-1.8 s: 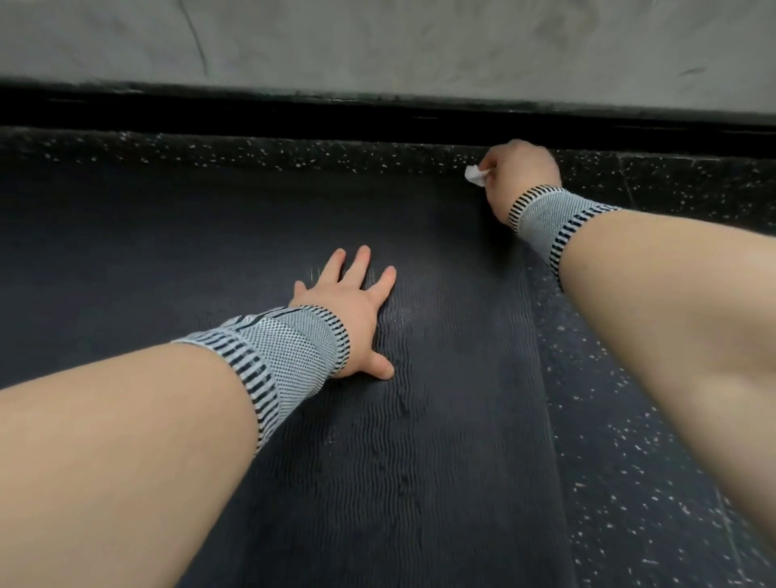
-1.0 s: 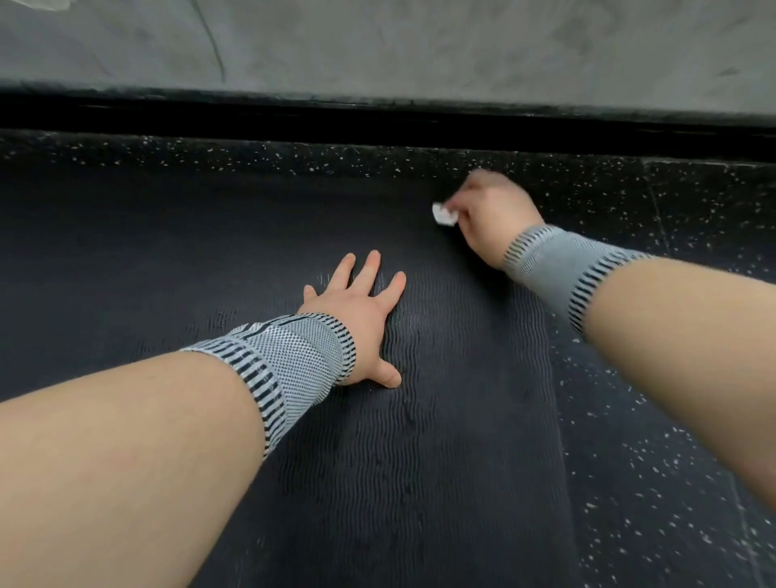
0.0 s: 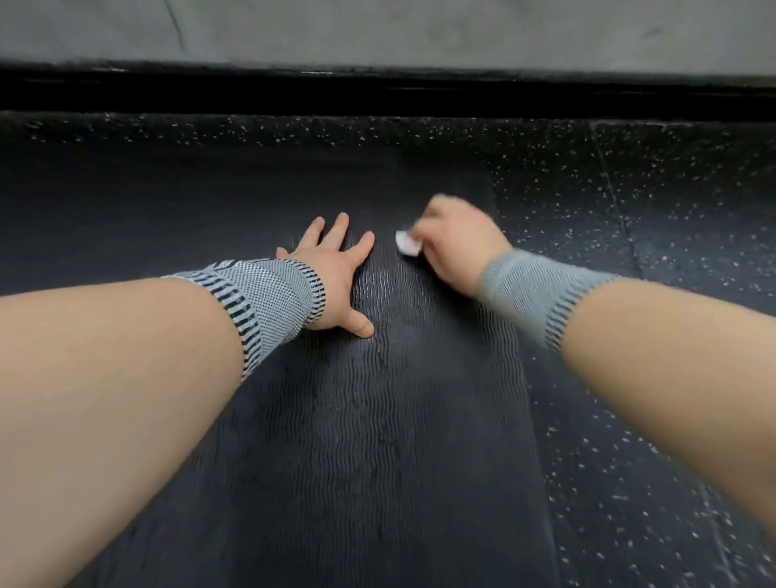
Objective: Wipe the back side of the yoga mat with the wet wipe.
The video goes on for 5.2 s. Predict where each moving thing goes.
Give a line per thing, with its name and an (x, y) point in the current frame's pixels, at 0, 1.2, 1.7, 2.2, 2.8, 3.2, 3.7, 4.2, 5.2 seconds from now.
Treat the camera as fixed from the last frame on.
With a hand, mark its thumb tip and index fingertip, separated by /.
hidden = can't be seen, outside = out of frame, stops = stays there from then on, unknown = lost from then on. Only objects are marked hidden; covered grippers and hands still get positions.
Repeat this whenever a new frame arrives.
white wet wipe: (407, 244) (427, 296) (416, 360) (411, 453) outside outside outside outside (377, 516)
left hand: (370, 334)/(369, 228) (369, 399)/(371, 279) (371, 419)/(368, 358) (351, 541)/(359, 429) outside/(338, 502) outside/(327, 509) outside/(305, 498) outside/(308, 487) (286, 567)/(298, 429)
right hand: (425, 236)/(413, 232) (444, 292)/(433, 282) (436, 358)/(424, 344) (436, 461)/(424, 449) outside outside outside outside (414, 513)/(398, 514)

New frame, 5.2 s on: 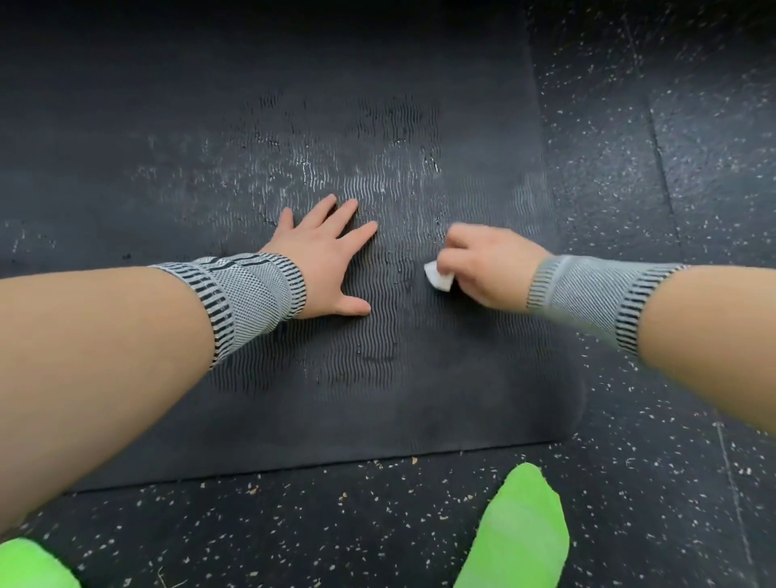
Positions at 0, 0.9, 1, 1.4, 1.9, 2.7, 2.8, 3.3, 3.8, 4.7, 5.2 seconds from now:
white wet wipe: (438, 276) (412, 222) (409, 217) (409, 192) (411, 177) (405, 121) (405, 106) (407, 86) outside (381, 50) (384, 74)
left hand: (372, 307)/(371, 216) (375, 275)/(367, 188) (375, 277)/(366, 189) (375, 275)/(367, 180) (377, 247)/(369, 181) (380, 156)/(364, 88) (384, 134)/(368, 61) stops
right hand: (466, 272)/(455, 270) (441, 225)/(427, 219) (437, 221)/(425, 216) (435, 192)/(423, 192) (434, 172)/(424, 175) (425, 116)/(408, 111) (426, 105)/(412, 102) (429, 89)/(417, 87) outside (397, 48)/(383, 49) (399, 67)/(384, 69)

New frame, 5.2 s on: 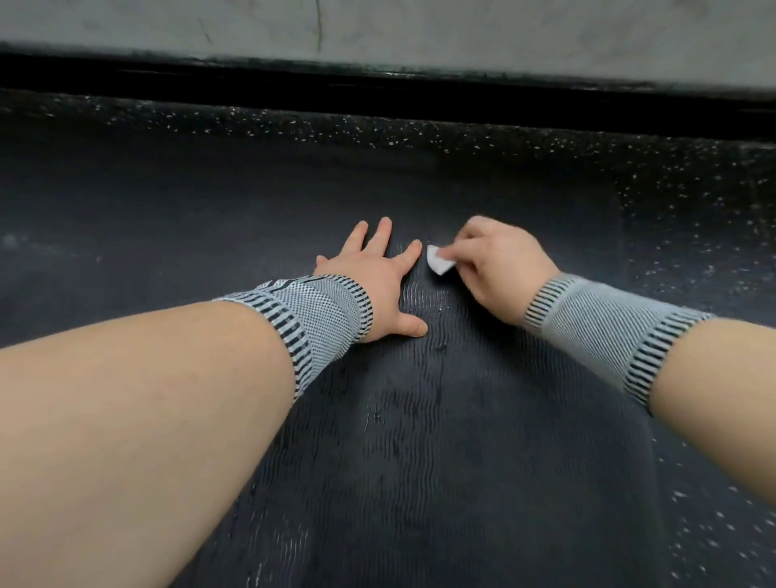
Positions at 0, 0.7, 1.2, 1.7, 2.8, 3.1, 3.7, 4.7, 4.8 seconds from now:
white wet wipe: (438, 259) (439, 308) (423, 496) outside outside outside outside outside (357, 557)
left hand: (425, 329)/(417, 237) (359, 468)/(387, 343) (354, 459)/(387, 334) (358, 458)/(382, 363) outside/(335, 496) outside/(338, 492) (294, 585)/(341, 481) (303, 532)/(344, 448) (301, 518)/(338, 430)
right hand: (457, 257)/(439, 252) (460, 302)/(445, 294) (443, 489)/(430, 487) outside outside outside outside outside (379, 556)/(374, 543)

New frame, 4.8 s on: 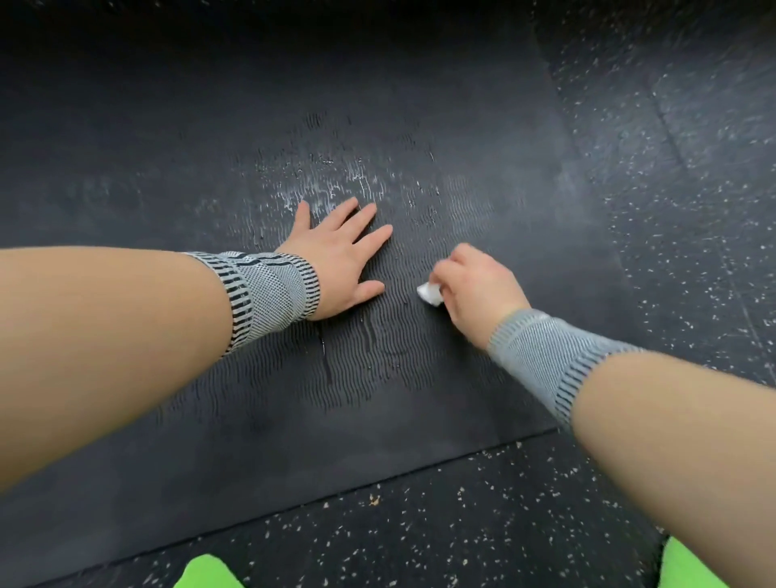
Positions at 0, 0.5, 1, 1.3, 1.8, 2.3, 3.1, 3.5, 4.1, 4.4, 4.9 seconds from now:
white wet wipe: (429, 293) (423, 271) (413, 226) (432, 269) (421, 221) (409, 181) (405, 146) (388, 100) (356, 14) (342, 31) (335, 46)
left hand: (383, 279)/(387, 219) (375, 274)/(385, 221) (381, 255)/(389, 227) (375, 212)/(374, 169) (374, 183)/(367, 155) (372, 181)/(364, 130) (361, 154)/(339, 101) (358, 158)/(338, 103) stops
right hand: (446, 283)/(438, 281) (435, 251)/(429, 254) (427, 209)/(422, 208) (448, 262)/(446, 270) (436, 207)/(431, 216) (423, 168)/(416, 169) (421, 138)/(412, 138) (401, 90)/(392, 91) outside (349, 14)/(340, 15) (342, 27)/(333, 30)

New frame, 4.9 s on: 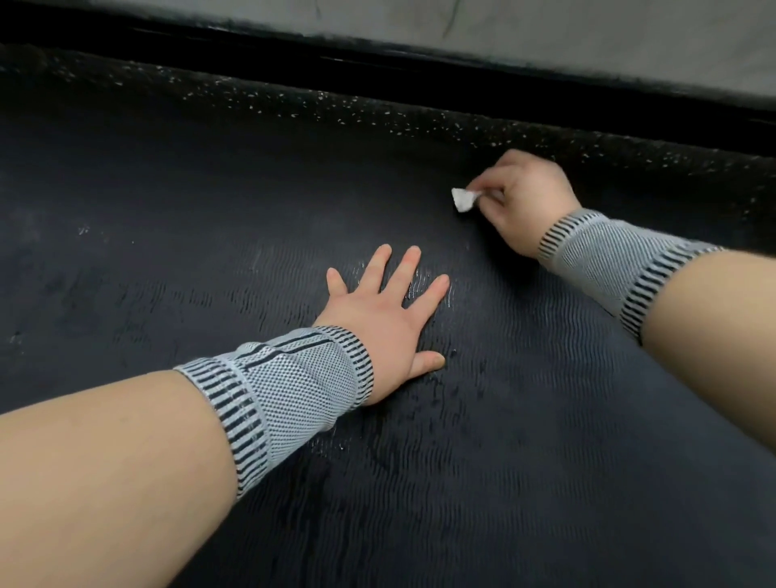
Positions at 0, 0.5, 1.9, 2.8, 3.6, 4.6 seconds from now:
white wet wipe: (464, 199) (460, 236) (448, 389) outside outside outside
left hand: (444, 352)/(443, 270) (443, 350)/(442, 269) (422, 433)/(421, 333) (389, 577)/(407, 443) outside/(402, 545) outside/(359, 549)
right hand: (479, 185)/(467, 181) (477, 224)/(464, 215) (470, 379)/(456, 365) outside outside outside

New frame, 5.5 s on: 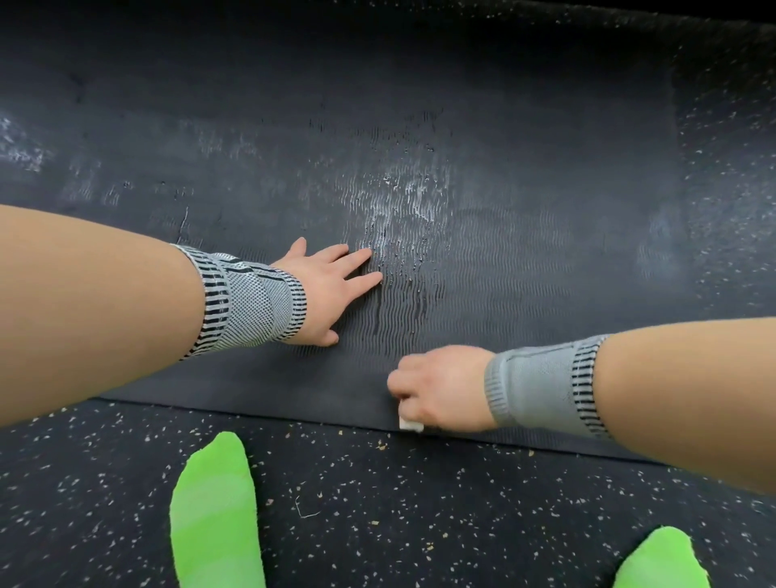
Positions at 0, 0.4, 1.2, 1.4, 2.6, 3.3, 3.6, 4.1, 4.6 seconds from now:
white wet wipe: (411, 424) (419, 329) (424, 277) (419, 307) (426, 222) (431, 228) (430, 165) (436, 169) (442, 146)
left hand: (337, 334)/(379, 265) (336, 332)/(379, 265) (354, 304)/(384, 254) (361, 292)/(389, 246) (383, 255)/(401, 201) (386, 206)/(387, 161) (395, 155)/(389, 107) (401, 116)/(384, 67) (412, 122)/(389, 65)
right hand: (436, 410)/(426, 407) (440, 322)/(428, 319) (440, 269)/(427, 259) (442, 308)/(434, 302) (446, 221)/(436, 224) (459, 238)/(447, 235) (450, 171)/(436, 172) (458, 181)/(445, 178) (470, 163)/(456, 155)

